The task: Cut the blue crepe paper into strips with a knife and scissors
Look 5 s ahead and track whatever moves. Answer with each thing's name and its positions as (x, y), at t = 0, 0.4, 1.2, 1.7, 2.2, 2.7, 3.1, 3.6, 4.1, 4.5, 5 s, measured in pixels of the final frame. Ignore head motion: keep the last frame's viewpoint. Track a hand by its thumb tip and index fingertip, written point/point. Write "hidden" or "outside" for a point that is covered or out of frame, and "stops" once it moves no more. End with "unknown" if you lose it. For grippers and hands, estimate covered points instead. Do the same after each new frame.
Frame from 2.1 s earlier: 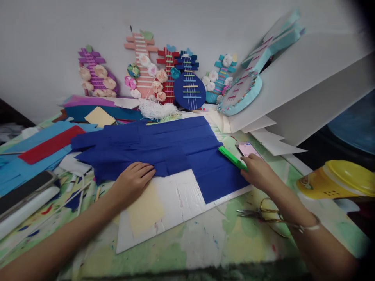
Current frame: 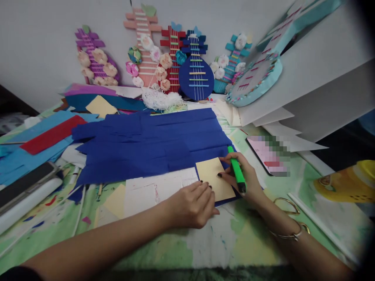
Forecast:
green utility knife: (237, 169) (234, 170) (229, 171) (230, 172) (229, 172) (229, 172) (229, 173) stops
left hand: (219, 210)/(214, 194) (193, 180)/(194, 169) stops
right hand: (220, 173)/(227, 161) (221, 174)/(222, 162) (220, 175)/(218, 164) (219, 177)/(218, 164) (219, 177)/(217, 165) (219, 178)/(217, 165) (219, 178)/(216, 165) (221, 179)/(216, 166) (223, 180)/(216, 166) stops

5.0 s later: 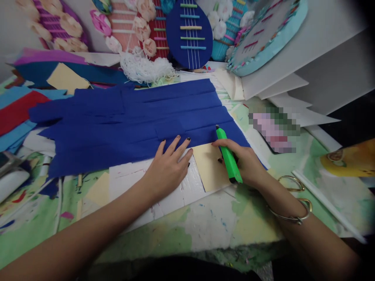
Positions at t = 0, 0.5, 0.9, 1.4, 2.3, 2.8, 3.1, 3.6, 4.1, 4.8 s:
green utility knife: (228, 155) (228, 154) (228, 155) (282, 136) (288, 137) (294, 137) (288, 136) (267, 135) stops
left hand: (186, 162)/(193, 151) (197, 168)/(203, 157) (223, 188)/(221, 164) (222, 189)/(221, 161) (217, 188)/(219, 162) (216, 187)/(218, 160) (219, 187)/(218, 159) (223, 187)/(218, 160) stops
right hand: (224, 162)/(214, 148) (225, 161)/(214, 147) (223, 164)/(214, 146) (257, 132)/(260, 119) (263, 130)/(262, 133) (270, 128)/(268, 131) (269, 127)/(265, 131) (258, 128)/(251, 127) (254, 130)/(250, 130) (253, 130)/(250, 131)

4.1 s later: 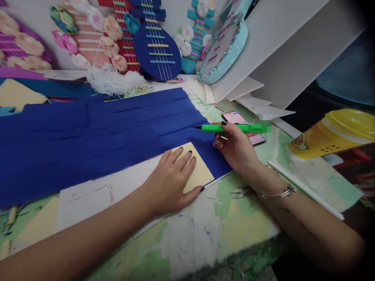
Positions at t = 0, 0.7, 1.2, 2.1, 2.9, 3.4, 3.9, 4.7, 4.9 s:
green utility knife: (233, 128) (233, 129) (232, 129) (232, 129) (231, 130) (229, 131) (213, 146) (210, 148) (207, 150)
left hand: (201, 186)/(196, 160) (202, 188)/(197, 161) (185, 168)/(197, 162) (196, 177)/(197, 164) (200, 183)/(198, 163) (204, 194)/(197, 161) stops
right hand: (222, 124)/(218, 125) (222, 125)/(219, 126) (220, 125)/(218, 126) (218, 126)/(215, 126) (218, 127)/(213, 126) (215, 128)/(210, 125) (199, 148)/(198, 141) (197, 154)/(198, 140) (197, 156)/(196, 141)

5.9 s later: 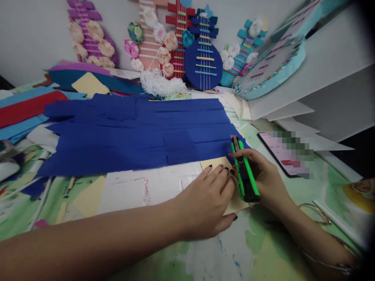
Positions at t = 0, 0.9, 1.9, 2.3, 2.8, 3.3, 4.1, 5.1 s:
green utility knife: (244, 169) (244, 169) (249, 170) (296, 165) (278, 158) (286, 165) (278, 171) (276, 175)
left hand: (238, 217)/(234, 180) (231, 215)/(238, 185) (229, 214)/(239, 187) (230, 214)/(241, 186) (232, 216)/(240, 185) (232, 215)/(236, 177) stops
right hand: (233, 173)/(233, 158) (232, 173)/(233, 158) (234, 171)/(237, 156) (265, 152)/(264, 152) (260, 151)/(253, 142) (254, 157)/(249, 145) (248, 164)/(241, 153) (246, 167)/(240, 155)

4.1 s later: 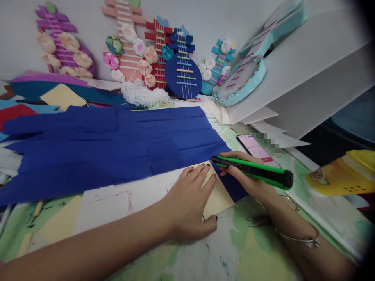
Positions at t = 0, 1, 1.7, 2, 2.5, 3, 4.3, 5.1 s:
green utility knife: (252, 169) (251, 173) (252, 176) (251, 176) (251, 178) (251, 179) (254, 185) (259, 188)
right hand: (227, 166)/(221, 156) (226, 169)/(221, 158) (228, 171)/(221, 159) (227, 171)/(220, 160) (227, 172)/(220, 162) (227, 173)/(221, 163) (230, 177)/(222, 167) (233, 181)/(225, 170)

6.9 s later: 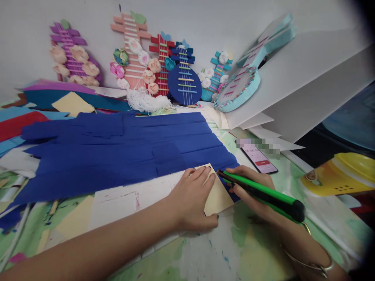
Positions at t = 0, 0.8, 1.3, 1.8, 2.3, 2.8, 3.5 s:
green utility knife: (260, 193) (260, 196) (263, 200) (266, 203) (266, 205) (267, 208) (273, 212)
right hand: (235, 185)/(228, 174) (236, 188)/(228, 177) (236, 188)/(229, 179) (239, 191)/(231, 180) (239, 192)/(231, 182) (240, 195)/(232, 183) (242, 197)/(235, 186)

